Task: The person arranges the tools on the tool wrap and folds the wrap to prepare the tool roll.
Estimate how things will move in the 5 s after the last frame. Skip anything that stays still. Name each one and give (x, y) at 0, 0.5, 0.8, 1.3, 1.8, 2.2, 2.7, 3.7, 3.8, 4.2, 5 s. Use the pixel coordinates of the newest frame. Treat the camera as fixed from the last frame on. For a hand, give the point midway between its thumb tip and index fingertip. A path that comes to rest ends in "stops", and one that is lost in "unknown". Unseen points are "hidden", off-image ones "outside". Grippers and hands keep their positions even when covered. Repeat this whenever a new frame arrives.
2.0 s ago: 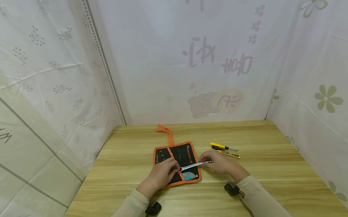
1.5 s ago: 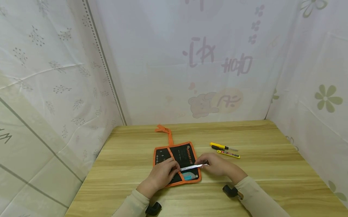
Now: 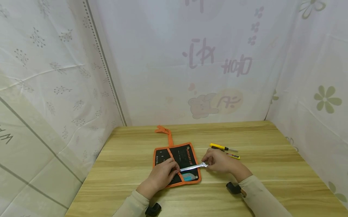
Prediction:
silver combination wrench: (194, 167) (192, 168) (191, 168) (190, 170) (189, 171) (189, 172) stops
right hand: (200, 167) (197, 168) (195, 168) (192, 171) (191, 172) (190, 173) (188, 174) (188, 174) (188, 174) (188, 175) (194, 163)

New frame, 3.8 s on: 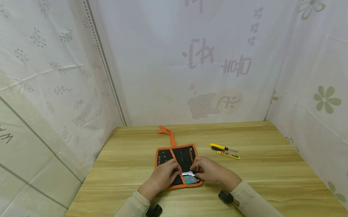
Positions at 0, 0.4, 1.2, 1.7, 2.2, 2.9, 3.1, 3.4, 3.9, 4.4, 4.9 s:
left hand: (177, 174) (176, 174) (173, 168) stops
right hand: (188, 174) (188, 175) (195, 164) (205, 152) (215, 146) (222, 144) (224, 146) (224, 149) (223, 151) (224, 151) (222, 145)

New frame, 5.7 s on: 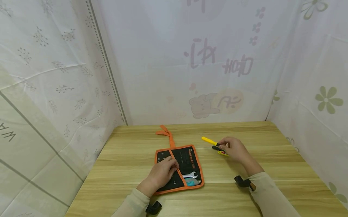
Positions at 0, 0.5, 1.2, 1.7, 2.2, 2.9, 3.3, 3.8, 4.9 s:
yellow-handled screwdriver: (213, 142) (205, 146) (199, 154) (196, 158) (194, 160) (192, 164) (191, 165) (191, 167) (190, 170)
right hand: (215, 147) (208, 150) (201, 156) (198, 160) (197, 162) (195, 164) (194, 165) (193, 167) (191, 172)

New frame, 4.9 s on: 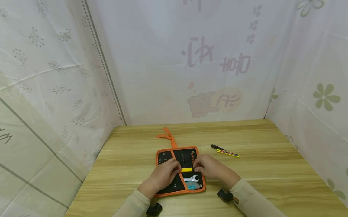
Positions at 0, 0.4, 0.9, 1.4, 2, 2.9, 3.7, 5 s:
right hand: (190, 171) (189, 171) (195, 171) (199, 170) (196, 169) (189, 172) (187, 172) (193, 162)

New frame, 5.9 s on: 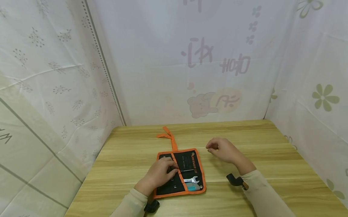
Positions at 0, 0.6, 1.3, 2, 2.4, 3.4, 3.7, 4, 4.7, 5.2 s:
black-handled screwdriver: (217, 148) (217, 148) (217, 148) (217, 148) (217, 148) (217, 148) (216, 148) (216, 146) (215, 144) (211, 145)
right hand: (203, 151) (208, 148) (216, 147) (219, 150) (218, 151) (217, 151) (217, 150) (216, 149) (215, 146) (211, 146)

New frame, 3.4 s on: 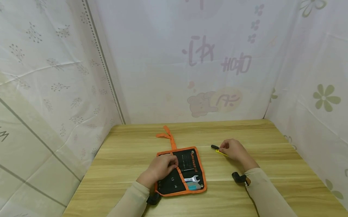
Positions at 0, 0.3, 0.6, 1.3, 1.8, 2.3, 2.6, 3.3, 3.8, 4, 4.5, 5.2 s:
black-handled screwdriver: (216, 148) (216, 147) (216, 145) (215, 144) (211, 144) (205, 145) (203, 148) (197, 152) (195, 156) (194, 157) (192, 160) (189, 162)
right hand: (217, 150) (217, 150) (216, 148) (215, 145) (211, 145) (205, 146) (202, 149) (197, 154) (194, 157) (193, 158) (192, 159) (190, 163)

